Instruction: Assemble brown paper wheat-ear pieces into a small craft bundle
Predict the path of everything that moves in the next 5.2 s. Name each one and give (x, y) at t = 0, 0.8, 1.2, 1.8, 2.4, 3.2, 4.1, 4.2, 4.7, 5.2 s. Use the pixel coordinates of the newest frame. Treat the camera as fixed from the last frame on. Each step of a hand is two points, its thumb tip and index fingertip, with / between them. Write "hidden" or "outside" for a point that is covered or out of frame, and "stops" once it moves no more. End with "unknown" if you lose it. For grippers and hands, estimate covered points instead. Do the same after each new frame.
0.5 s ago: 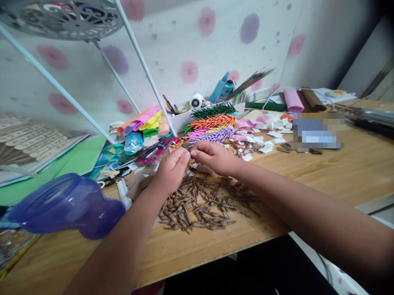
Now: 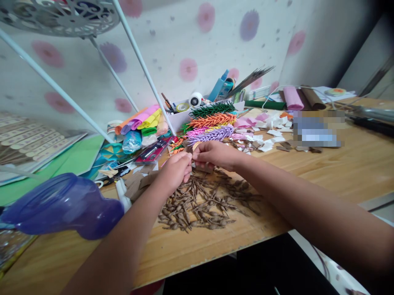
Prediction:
right hand: (193, 158)/(195, 161) (191, 153)/(197, 161) (193, 155)/(199, 160) (195, 159)/(196, 159) (190, 149)/(200, 164) (193, 152)/(197, 160) (194, 151)/(196, 155) (192, 151)/(195, 156) (191, 151)/(194, 157) (192, 150)/(192, 144)

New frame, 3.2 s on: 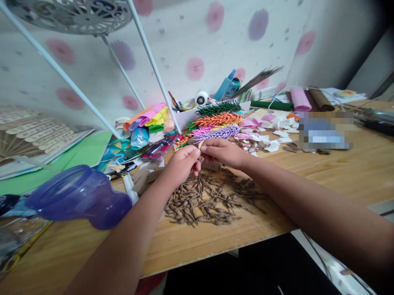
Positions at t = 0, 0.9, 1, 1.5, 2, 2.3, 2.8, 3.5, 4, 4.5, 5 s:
right hand: (201, 149)/(204, 157) (201, 148)/(204, 152) (200, 148)/(203, 153) (198, 148)/(201, 154) (201, 147)/(200, 141) (200, 153)/(198, 148) (201, 155)/(201, 158) (200, 151)/(199, 154) (200, 151)/(204, 158) (200, 156)/(197, 149) (199, 152)/(207, 159)

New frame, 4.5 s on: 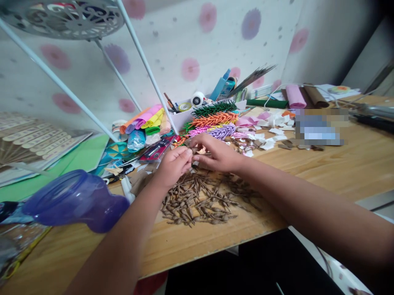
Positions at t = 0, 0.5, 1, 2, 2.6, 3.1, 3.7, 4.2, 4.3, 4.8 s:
left hand: (192, 151)/(189, 164) (193, 152)/(189, 165) (195, 152)/(192, 165) (196, 156)/(199, 164) (192, 155)/(193, 164) (195, 157)/(194, 168) (194, 155)/(194, 165) (196, 157)/(195, 168) (196, 158)/(194, 169) (190, 156)/(191, 167)
right hand: (195, 158)/(192, 151) (194, 153)/(202, 160) (195, 152)/(202, 158) (195, 147)/(203, 157) (197, 152)/(196, 151) (195, 150)/(203, 158) (199, 153)/(195, 153) (197, 152)/(200, 154) (196, 150)/(202, 157) (197, 156)/(193, 151)

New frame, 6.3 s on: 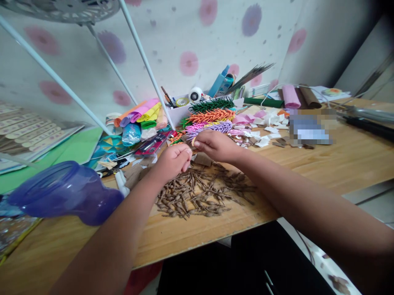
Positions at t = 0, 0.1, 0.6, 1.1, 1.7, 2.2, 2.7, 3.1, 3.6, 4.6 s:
left hand: (190, 153)/(189, 162) (190, 152)/(189, 162) (189, 153)/(188, 162) (187, 151)/(185, 162) (187, 152)/(185, 162) (187, 152)/(186, 161) (185, 154)/(181, 163) (186, 144)/(189, 148) (192, 144)/(190, 151) (188, 152)/(190, 151)
right hand: (194, 146)/(197, 151) (193, 147)/(196, 150) (194, 144)/(196, 149) (196, 145)/(195, 149) (196, 150)/(192, 145) (195, 148)/(193, 146) (193, 145)/(196, 150) (191, 143)/(196, 150) (193, 146)/(192, 139) (194, 148)/(195, 152)

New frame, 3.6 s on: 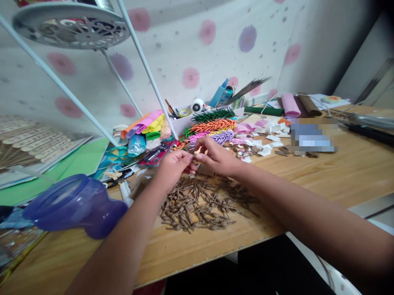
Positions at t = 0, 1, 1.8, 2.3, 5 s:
right hand: (196, 157)/(195, 149) (197, 159)/(198, 163) (190, 163)/(191, 157) (196, 160)/(194, 160) (192, 160)/(196, 164)

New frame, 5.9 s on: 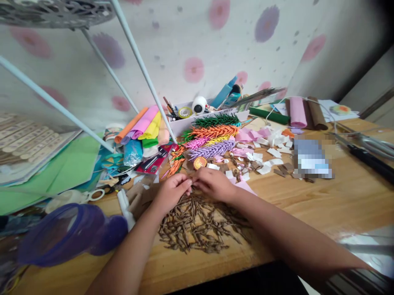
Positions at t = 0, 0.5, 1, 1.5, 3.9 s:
small brown paper piece: (192, 181) (195, 182) (198, 185) (195, 195) (123, 263)
left hand: (191, 180)/(189, 188) (193, 185)/(194, 187) (195, 191)/(197, 192) (195, 191)/(192, 191) (124, 270)/(119, 263)
right hand: (196, 184)/(193, 181) (198, 184)/(197, 184) (199, 191)/(201, 189) (196, 194)/(198, 195) unknown

